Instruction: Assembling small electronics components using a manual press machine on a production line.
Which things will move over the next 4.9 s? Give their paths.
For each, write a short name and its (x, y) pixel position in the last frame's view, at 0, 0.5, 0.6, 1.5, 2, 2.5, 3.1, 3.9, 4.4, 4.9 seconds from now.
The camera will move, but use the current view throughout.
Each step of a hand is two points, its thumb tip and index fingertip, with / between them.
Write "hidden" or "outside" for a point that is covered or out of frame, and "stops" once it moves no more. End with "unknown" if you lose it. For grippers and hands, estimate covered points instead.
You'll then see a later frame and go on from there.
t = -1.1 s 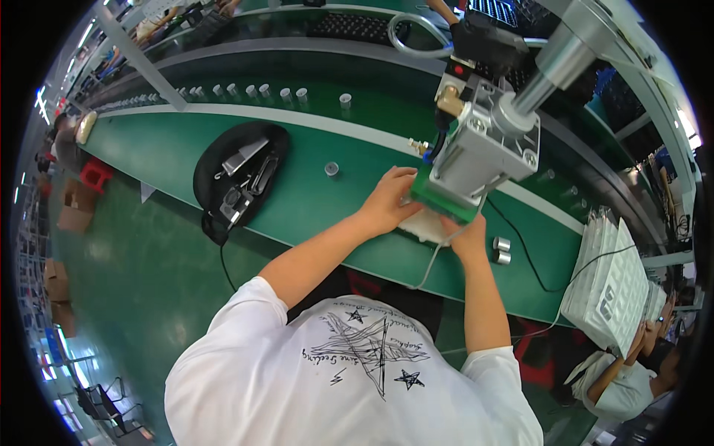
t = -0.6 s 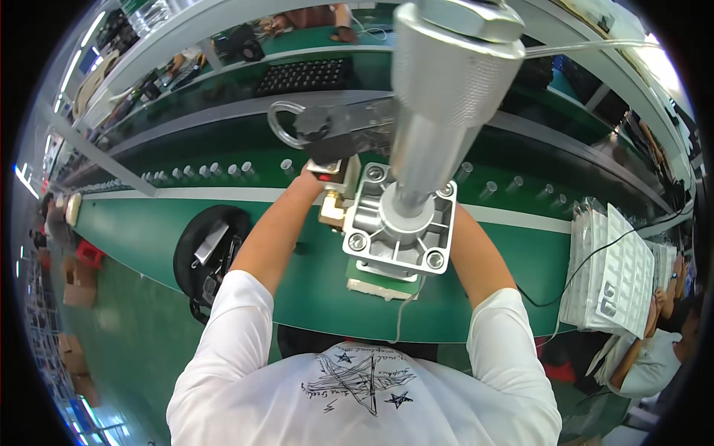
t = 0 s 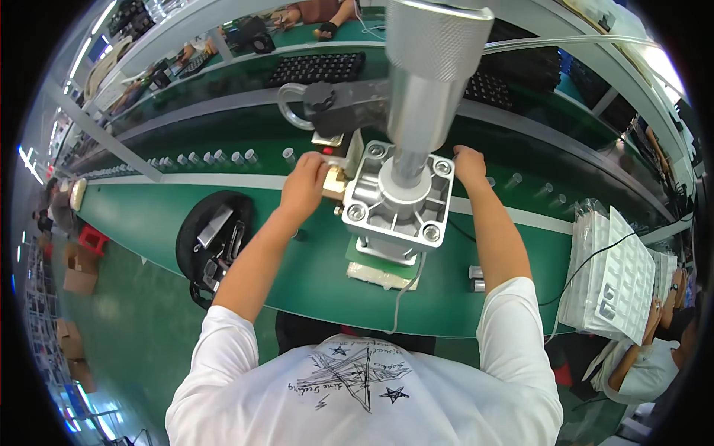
small silver cylindrical component: hidden hidden (380, 262) (380, 262) (370, 259) (370, 259) (346, 155) hidden hidden hidden
small silver cylindrical component: hidden (418, 249) (414, 248) (418, 245) (406, 241) hidden hidden hidden hidden hidden
left hand: (315, 173)/(314, 166) (368, 251)/(367, 235) (378, 256)/(377, 239) (385, 254)/(383, 242) (340, 252)/(340, 239) (355, 255)/(347, 231) (350, 163)/(349, 152) (317, 245)/(318, 242) (325, 256)/(325, 253) (323, 268)/(325, 264)
right hand: (450, 154)/(451, 145) (401, 256)/(403, 232) (394, 261)/(398, 238) (404, 256)/(414, 236) (443, 263)/(444, 254) (429, 262)/(440, 244) (435, 163)/(436, 154) (470, 175)/(464, 165) (476, 169)/(474, 164) (499, 221)/(504, 211)

